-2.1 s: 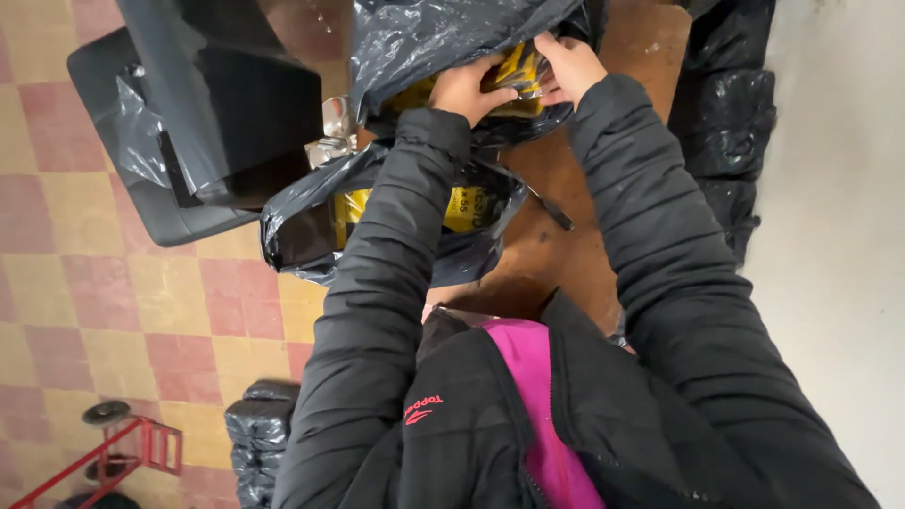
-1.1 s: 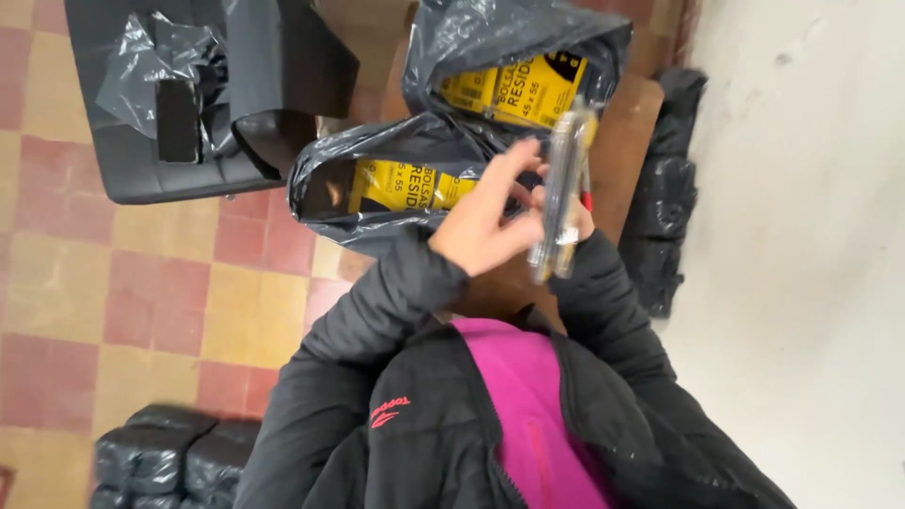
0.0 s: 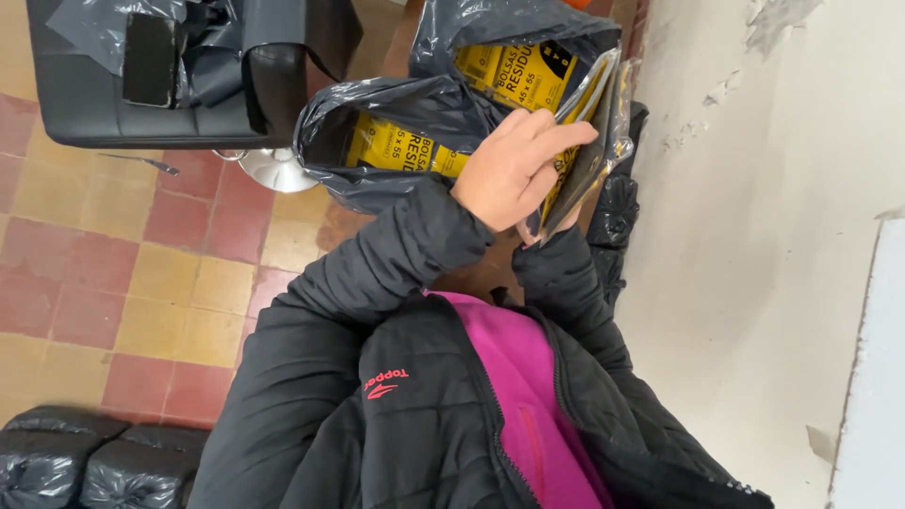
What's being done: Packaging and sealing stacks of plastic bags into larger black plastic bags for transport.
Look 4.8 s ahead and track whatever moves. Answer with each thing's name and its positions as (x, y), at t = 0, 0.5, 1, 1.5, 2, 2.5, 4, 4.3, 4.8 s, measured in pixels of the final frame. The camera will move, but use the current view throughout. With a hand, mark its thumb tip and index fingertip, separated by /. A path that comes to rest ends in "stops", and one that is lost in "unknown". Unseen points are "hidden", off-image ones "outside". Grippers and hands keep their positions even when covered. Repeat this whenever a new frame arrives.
stack of yellow trash-bag packets: (587, 141) (599, 133) (601, 186) (606, 193) (576, 224) (537, 216) (399, 165) (386, 137) (386, 137)
single yellow trash-bag packet: hidden hidden (501, 54) (484, 78) (584, 156) (527, 203) (396, 156) (385, 132) (385, 132)
black plastic packing bag: (400, 141) (400, 141) (400, 141) (400, 141) (400, 141) (400, 141) (426, 162) (422, 158) (417, 159)
left hand: (547, 167)/(591, 129) (596, 158)/(573, 149) (554, 161)/(548, 155) (500, 95)/(511, 85) (543, 203)/(562, 183) (485, 231)/(476, 183) (350, 135)/(338, 130) (347, 104)/(348, 123) (332, 107)/(338, 123)
right hand: (514, 184)/(559, 146) (584, 165)/(561, 140) (602, 215)/(585, 188) (605, 224)/(592, 200) (568, 221)/(559, 203) (544, 241)/(534, 219) (417, 159)/(413, 152) (435, 157)/(444, 158) (469, 50)/(467, 55)

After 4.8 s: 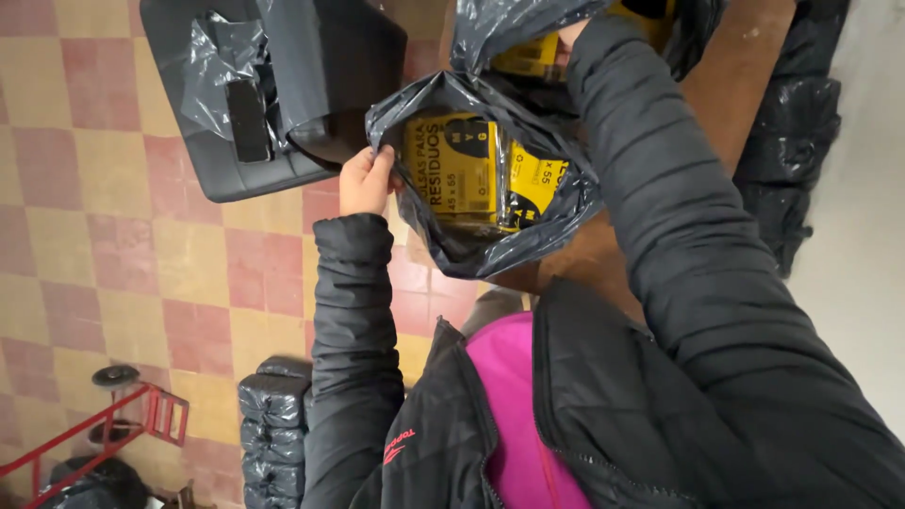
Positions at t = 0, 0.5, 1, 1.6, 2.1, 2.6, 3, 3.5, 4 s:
stack of yellow trash-bag packets: (534, 54) (526, 37) (651, 146) (683, 199) (646, 166) (641, 154) (645, 142) (578, 211) (565, 198)
black plastic packing bag: (484, 175) (479, 163) (455, 156) (455, 156) (455, 156) (455, 156) (455, 156) (455, 156) (446, 178)
left hand: (387, 149)/(397, 161) (390, 149)/(396, 162) (542, 236)/(530, 171) (589, 262)/(602, 248) (590, 246)/(623, 226) (590, 228)/(613, 198) (585, 215)/(585, 175) (537, 219)/(542, 191) (523, 265)/(527, 224)
right hand: (540, 6)/(543, 8) outside (662, 176)/(646, 132) (668, 186)/(636, 164) (675, 204)/(656, 182) (664, 161)/(657, 146) (657, 161)/(638, 131) (584, 257)/(596, 219) (591, 222)/(579, 188)

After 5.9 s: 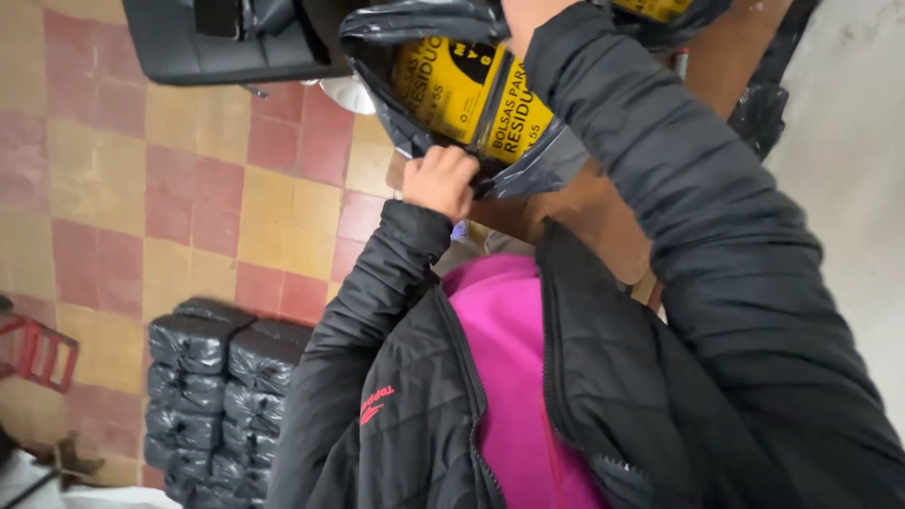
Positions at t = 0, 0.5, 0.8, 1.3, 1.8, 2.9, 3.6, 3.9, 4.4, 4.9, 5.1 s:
black plastic packing bag: (474, 96) (467, 122) (480, 172) (463, 161) (370, 156) (492, 185) (517, 141) (506, 138) (506, 126) (514, 120) (517, 117)
screwdriver with black and teal handle: hidden hidden hidden hidden hidden (617, 152) (617, 152) (617, 152) (617, 152) (617, 152) (633, 171)
left hand: (466, 182)/(459, 175) (463, 145)/(475, 161) (414, 75)/(424, 105) (419, 82)/(418, 98) (476, 215)/(474, 165) (484, 102)/(478, 85) (468, 140)/(476, 127) (443, 124)/(435, 100) (463, 153)/(473, 132) (467, 147)/(481, 133) (479, 144)/(486, 135)

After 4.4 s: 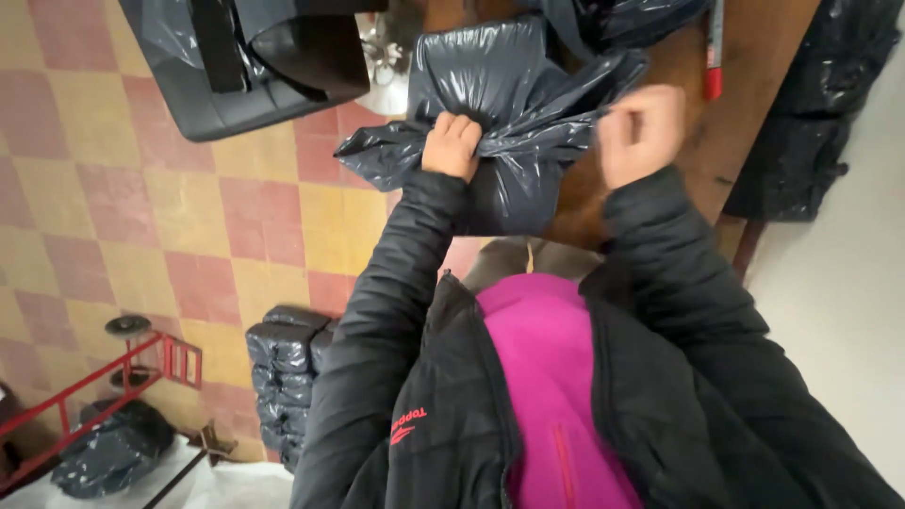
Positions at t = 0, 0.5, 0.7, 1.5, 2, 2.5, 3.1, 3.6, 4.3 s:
black plastic packing bag: (488, 127) (490, 119) (497, 119) (468, 129) (503, 116) (502, 114) (504, 128) (501, 123) (492, 134)
screwdriver with black and teal handle: (652, 116) (652, 116) (672, 137) (479, 34) (514, 247) (484, 233) (621, 162) (615, 152) (603, 135)
left hand: (471, 147)/(478, 125) (471, 143)/(482, 126) (477, 142)/(483, 131) (483, 139)/(480, 134) (490, 127)/(492, 113) (484, 127)/(483, 103) (492, 124)/(476, 111) (485, 160)/(481, 122) (426, 127)/(435, 122)
right hand: (593, 120)/(606, 114) (636, 149)/(658, 123) (683, 150)/(696, 129) (503, 10)/(506, 8) (524, 249)/(520, 234) (497, 240)/(492, 225) (622, 170)/(642, 155) (563, 127)/(566, 101) (492, 144)/(509, 134)

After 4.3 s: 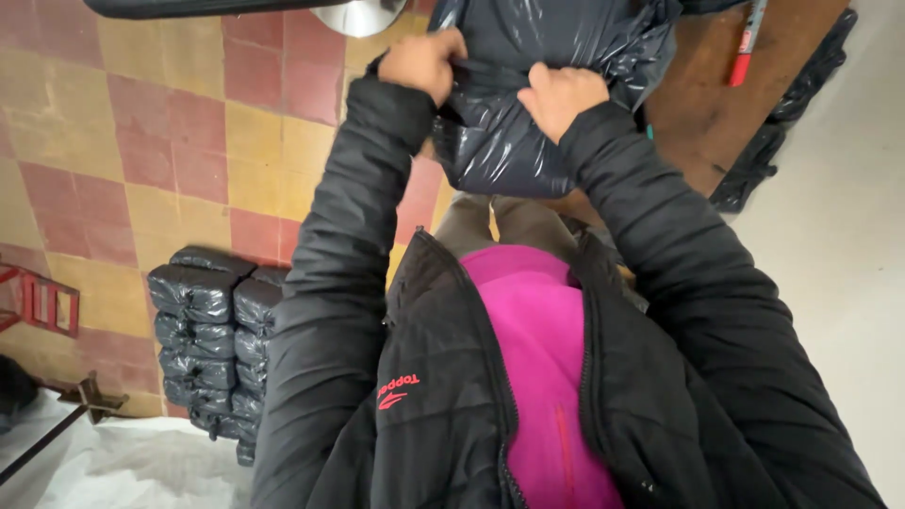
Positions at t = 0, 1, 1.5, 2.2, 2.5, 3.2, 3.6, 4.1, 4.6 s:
black plastic packing bag: (523, 82) (524, 76) (530, 66) (533, 70) (547, 94) (475, 111) (505, 114) (524, 122) (533, 124)
left hand: (449, 59)/(459, 55) (510, 95)/(502, 72) (499, 73)/(473, 60) (500, 69)/(461, 50) (515, 85)/(468, 75) (493, 173)/(481, 179) (543, 175)/(539, 168) (532, 103)/(526, 96) (557, 85)/(552, 70)
right hand: (522, 93)/(543, 85) (552, 87)/(562, 82) (547, 87)/(583, 72) (554, 83)/(560, 75) (559, 138)/(563, 172) (495, 53)/(522, 89) (475, 129)/(476, 130) (535, 142)/(539, 139) (532, 155)/(531, 149)

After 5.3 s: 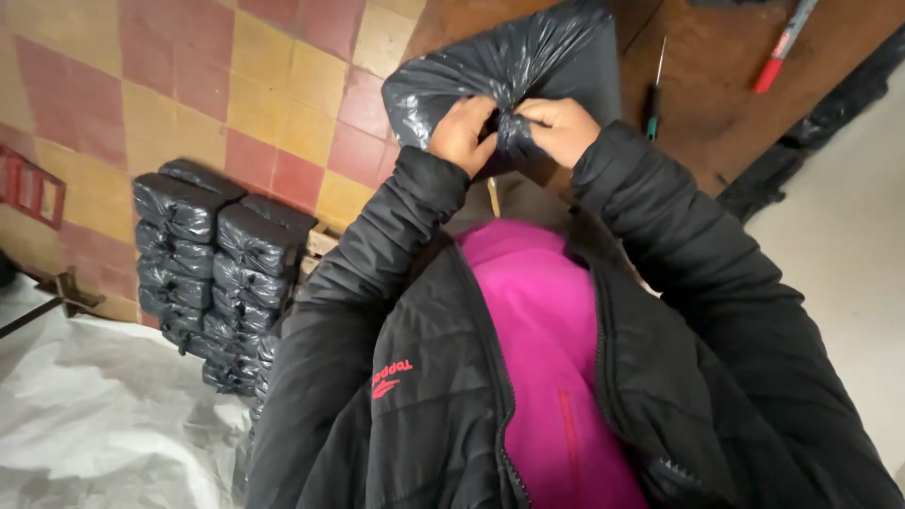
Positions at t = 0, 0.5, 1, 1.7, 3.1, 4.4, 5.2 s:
black plastic packing bag: (509, 92) (507, 85) (539, 16) (544, 25) (537, 49) stops
left hand: (496, 135)/(499, 108) (496, 124)/(492, 131) (509, 96)/(497, 81) (488, 99)/(470, 85) (530, 101)/(546, 86) (522, 46)/(524, 39) outside
right hand: (519, 128)/(508, 127) (530, 120)/(536, 119) (557, 85)/(567, 87) (568, 88)/(601, 85) (546, 72)/(531, 78) (520, 68)/(514, 79) (528, 109)/(551, 109)

